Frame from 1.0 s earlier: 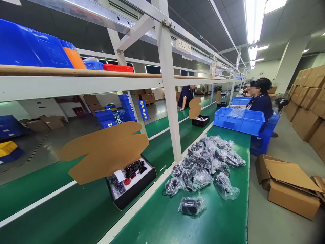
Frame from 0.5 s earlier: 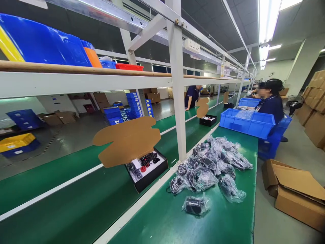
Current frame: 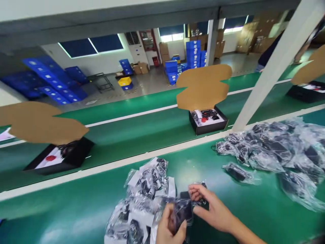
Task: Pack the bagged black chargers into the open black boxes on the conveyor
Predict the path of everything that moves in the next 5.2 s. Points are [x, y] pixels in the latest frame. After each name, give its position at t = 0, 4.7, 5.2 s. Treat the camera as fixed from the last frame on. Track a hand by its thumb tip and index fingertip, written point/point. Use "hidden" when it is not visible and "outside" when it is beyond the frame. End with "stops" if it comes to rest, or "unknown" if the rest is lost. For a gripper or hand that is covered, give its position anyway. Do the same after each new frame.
bagged black charger: [239, 174] [239, 174] [219, 181]
small accessory bag with white label: hidden [148, 121] [159, 127]
left hand: [188, 217]/[184, 211] [147, 132]/[143, 128] unknown
right hand: [196, 203]/[190, 188] [253, 175]/[250, 169] [221, 190]/[220, 176]

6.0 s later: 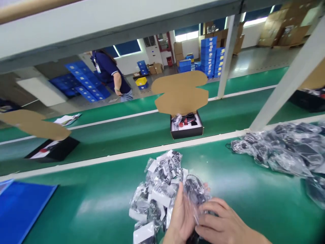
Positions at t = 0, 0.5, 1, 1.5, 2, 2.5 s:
bagged black charger: [196, 195] [190, 199] [192, 203] [185, 200] [193, 200] [186, 199]
left hand: [185, 180]/[201, 184] [175, 190]/[182, 186] [183, 186]/[201, 192] [178, 188]/[180, 176] [189, 198]/[188, 183] [176, 186]/[180, 177]
right hand: [203, 231]/[196, 231] [211, 210]/[207, 190] [200, 219]/[194, 228] [208, 208]/[203, 197] [202, 198]/[198, 188] [195, 214]/[191, 196]

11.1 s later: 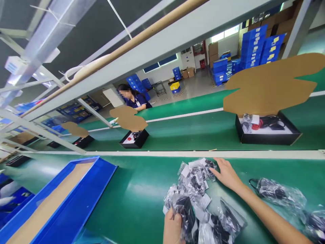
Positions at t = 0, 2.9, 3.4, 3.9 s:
bagged black charger: [184, 213] [153, 121] stops
left hand: [180, 208]/[182, 204] [158, 134]/[156, 134] [165, 133]/[164, 134] [153, 163]/[154, 156]

